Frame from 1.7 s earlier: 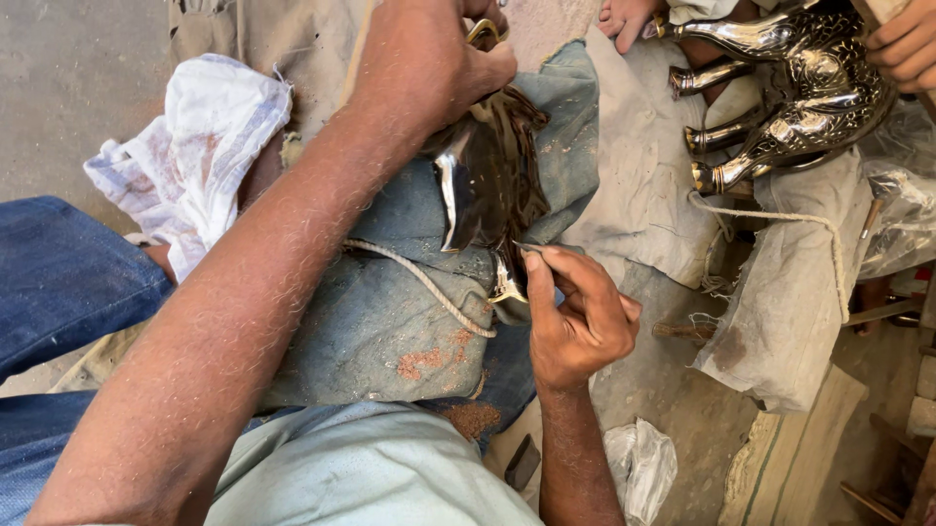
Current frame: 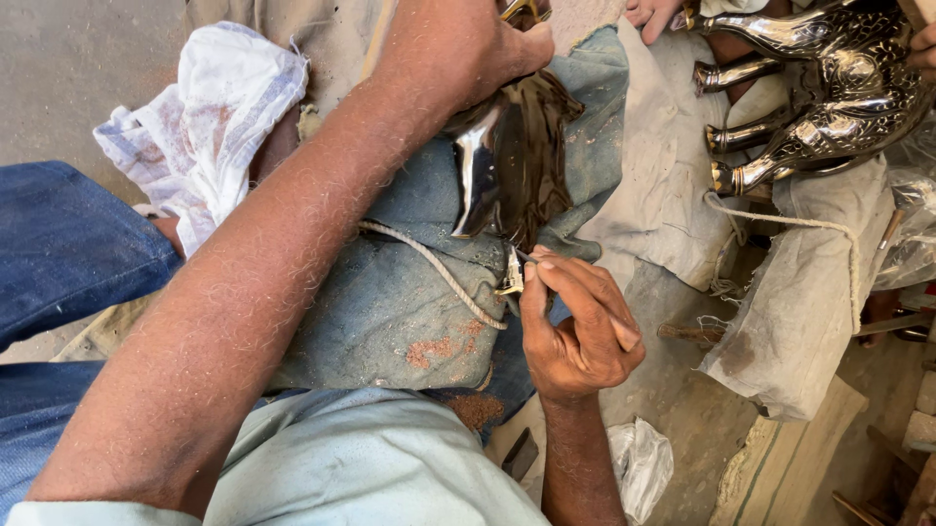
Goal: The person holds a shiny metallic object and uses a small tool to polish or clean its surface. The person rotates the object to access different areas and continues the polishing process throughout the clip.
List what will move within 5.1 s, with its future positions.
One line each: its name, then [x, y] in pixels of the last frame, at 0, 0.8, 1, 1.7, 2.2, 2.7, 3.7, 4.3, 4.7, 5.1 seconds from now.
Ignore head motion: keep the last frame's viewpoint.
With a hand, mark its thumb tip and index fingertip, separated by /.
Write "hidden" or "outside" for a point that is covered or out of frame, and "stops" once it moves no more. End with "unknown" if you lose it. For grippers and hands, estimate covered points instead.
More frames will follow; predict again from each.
shiny dark brass vase: hidden [531, 169] [528, 170] [526, 163] [525, 164] [522, 170] [522, 166] [512, 165] [520, 166] [541, 171]
thin engraving tool with wooden handle: [578, 292] [597, 258] [587, 256] [579, 264] [576, 288] [577, 278] [571, 282] [565, 297] [586, 311] [585, 296]
right hand: [536, 267]/[548, 264] [535, 244]/[552, 238] [531, 241]/[545, 232] [524, 244]/[535, 239] [516, 267]/[528, 266] [518, 259]/[531, 253] [512, 261]/[523, 255] [511, 276]/[525, 275] [546, 298]/[572, 283] [543, 279]/[563, 275]

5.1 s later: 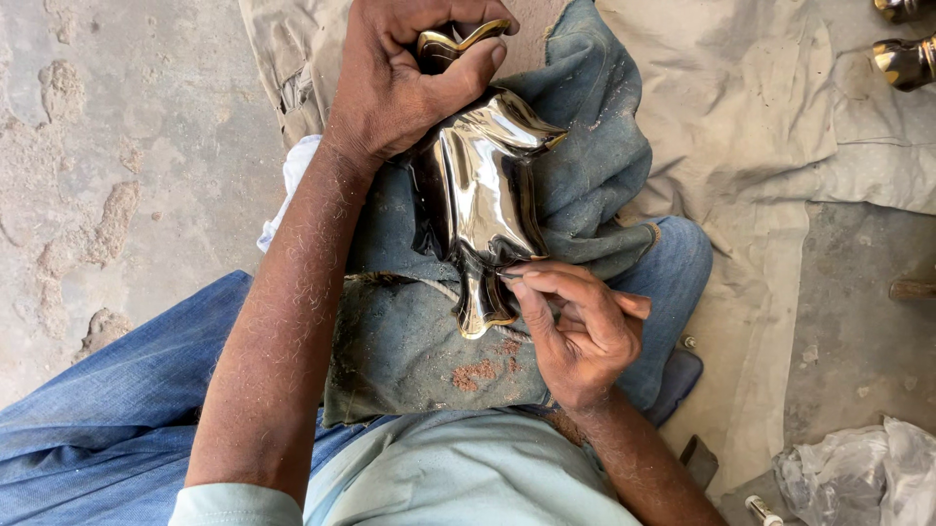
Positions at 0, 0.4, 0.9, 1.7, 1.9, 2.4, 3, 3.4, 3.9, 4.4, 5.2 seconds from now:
shiny dark brass vase: [480, 183] [474, 182] [474, 189] [476, 207] [469, 226] [466, 230] [464, 226] [461, 224] [461, 226] [455, 226] [446, 219]
thin engraving tool with wooden handle: [570, 291] [563, 290] [576, 300] [688, 327] [615, 231] [590, 214] [591, 231] [593, 240] [586, 221] [572, 212] [594, 279]
left hand: [496, 49]/[501, 27] [491, 49]/[498, 24] [496, 55]/[501, 28] [464, 76]/[468, 61] [453, 94]/[469, 78] [452, 97]/[468, 83] [450, 94]/[465, 78] [448, 93]/[463, 78] [446, 94]/[459, 76] [446, 100]/[457, 78] [442, 95]/[449, 68]
right hand: [521, 284]/[532, 277] [514, 278]/[527, 271] [526, 289]/[537, 284] [625, 326]/[638, 322] [559, 236]/[574, 219] [533, 215]/[543, 200] [530, 240]/[544, 230] [534, 262]/[544, 249] [536, 231]/[552, 215] [510, 214]/[520, 201] [539, 273]/[550, 265]

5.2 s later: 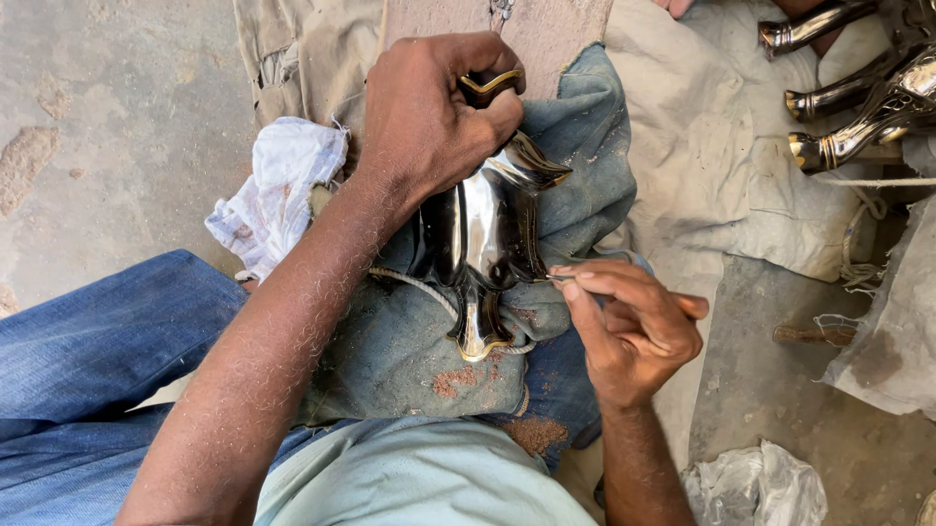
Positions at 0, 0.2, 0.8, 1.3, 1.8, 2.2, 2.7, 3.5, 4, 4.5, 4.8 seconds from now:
shiny dark brass vase: [480, 219] [469, 230] [381, 332] [378, 332] [379, 331] [377, 329] [376, 331] [373, 331] [373, 331] [374, 336] [379, 355]
thin engraving tool with wooden handle: [622, 291] [627, 312] [526, 316] [505, 309] [501, 308] [495, 311] [489, 305] [486, 309] [485, 309] [502, 324] [507, 390]
left hand: [499, 100]/[508, 77] [476, 95]/[470, 83] [352, 357]/[284, 344] [351, 359]/[284, 347] [351, 356]/[287, 344] [350, 352]/[285, 342] [342, 351]/[284, 338] [338, 349]/[281, 338] [337, 348]/[281, 339] [338, 351]/[279, 343] [347, 382]/[285, 376]
right hand: [566, 281]/[583, 274] [577, 304]/[597, 294] [474, 309]/[488, 299] [454, 307]/[463, 297] [447, 305]/[456, 295] [446, 308]/[451, 299] [439, 311]/[445, 301] [440, 316]/[437, 307] [438, 319]/[437, 313] [454, 328]/[456, 328] [468, 380]/[487, 359]

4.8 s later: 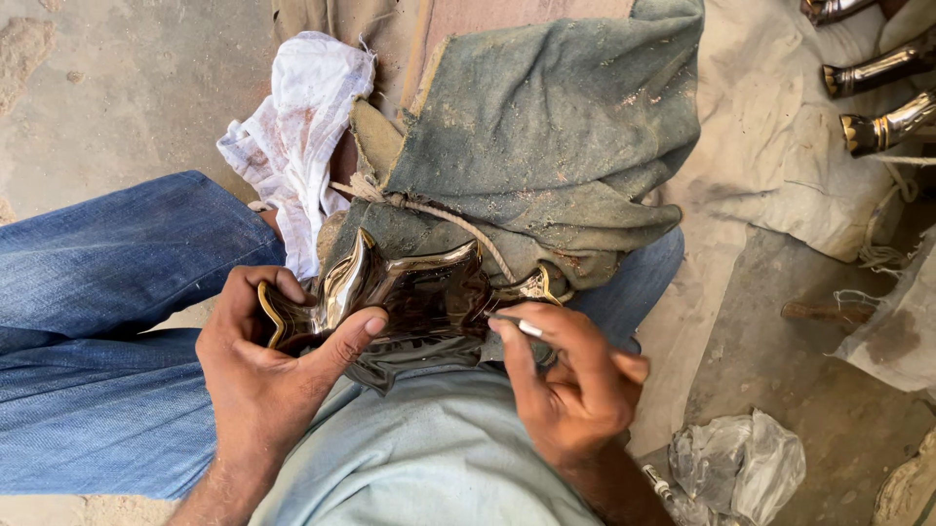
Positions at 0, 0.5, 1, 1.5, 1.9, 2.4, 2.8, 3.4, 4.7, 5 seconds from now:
thin engraving tool with wooden handle: [556, 339] [570, 329] [566, 323] [563, 334] [548, 341] [547, 344] [540, 351] [535, 362] [558, 277] [558, 274]
left hand: [371, 317]/[300, 305] [379, 336]/[311, 324] [378, 337]/[310, 320] [374, 334]/[308, 320] [371, 333]/[308, 324] [372, 332]/[310, 326] [372, 334]/[309, 325] [372, 332]/[310, 324] [373, 320]/[304, 301] [369, 319]/[301, 303]
right hand: [510, 325]/[539, 305] [514, 307]/[527, 290] [509, 304]/[519, 287] [511, 313]/[522, 302] [499, 316]/[512, 304] [497, 318]/[508, 306] [493, 325]/[500, 316] [486, 342]/[497, 336] [495, 281]/[508, 275] [503, 283]/[511, 275]

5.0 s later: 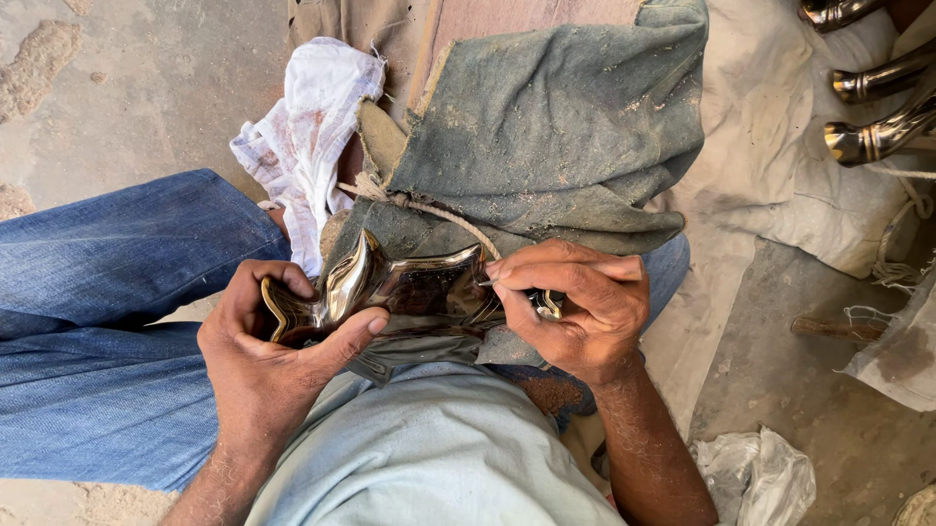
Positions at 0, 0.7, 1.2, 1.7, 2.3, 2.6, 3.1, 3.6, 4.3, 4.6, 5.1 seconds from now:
shiny dark brass vase: [412, 288] [421, 309] [418, 310] [419, 309] [422, 310] [428, 329] stops
thin engraving tool with wooden handle: [559, 275] [567, 339] [558, 335] [556, 345] [578, 354] [602, 361] [580, 350] [580, 354] [577, 359] [575, 337] [580, 358]
left hand: [375, 316]/[310, 300] [385, 342]/[321, 332] [385, 344]/[320, 336] [386, 343]/[319, 333] [378, 331]/[327, 329] [362, 337]/[340, 342] [369, 336]/[348, 346] [371, 335]/[353, 346] [367, 331]/[349, 345] stops
right hand: [505, 283]/[513, 275] [513, 314]/[526, 302] [507, 316]/[519, 301] [502, 327]/[514, 317] [530, 345]/[544, 338] [545, 356]/[564, 351] [535, 348]/[547, 339] [528, 345]/[544, 339] [524, 350]/[540, 346] [525, 348]/[532, 343] [527, 370]/[541, 362]

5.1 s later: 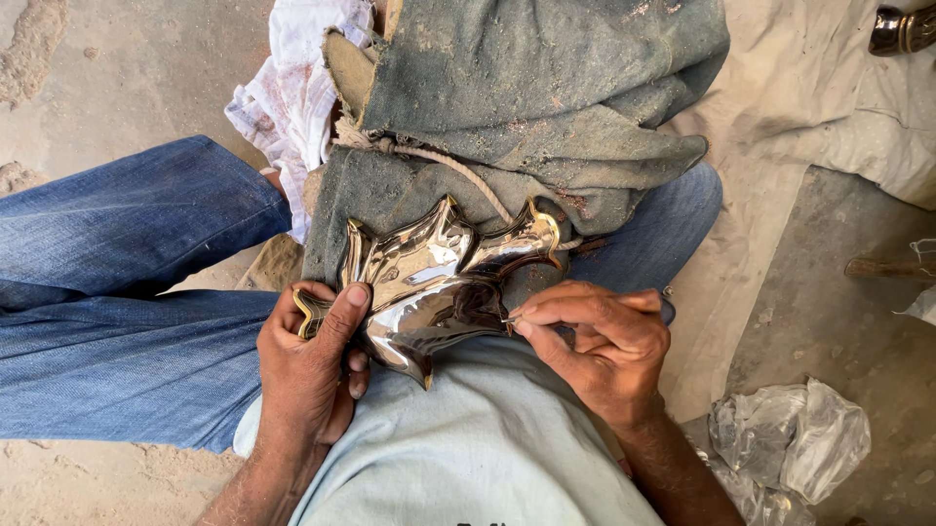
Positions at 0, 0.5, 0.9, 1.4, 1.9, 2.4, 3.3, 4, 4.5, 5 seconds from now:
shiny dark brass vase: [424, 282] [423, 287] [421, 287] [422, 284] [420, 286] [425, 278] [483, 217] [511, 239] [510, 233] [501, 233]
thin engraving tool with wooden handle: [579, 310] [580, 339] [564, 316] [565, 320] [564, 315] [610, 313] [694, 310] [641, 230] [639, 225] [632, 238]
left hand: [353, 291]/[340, 306] [351, 295]/[339, 306] [351, 296]/[336, 303] [351, 296]/[339, 303] [352, 295]/[337, 303] [329, 292]/[333, 310] [471, 304]/[435, 278] [557, 92]/[531, 90] [555, 88]/[528, 84] [553, 83]/[520, 83]
right hand: [523, 324]/[536, 315] [516, 329]/[533, 326] [505, 307]/[521, 298] [504, 312]/[517, 302] [505, 322]/[511, 311] [545, 384]/[546, 383] [631, 291]/[648, 281] [590, 217]/[612, 204] [588, 210]/[606, 195] [572, 230]/[590, 222]

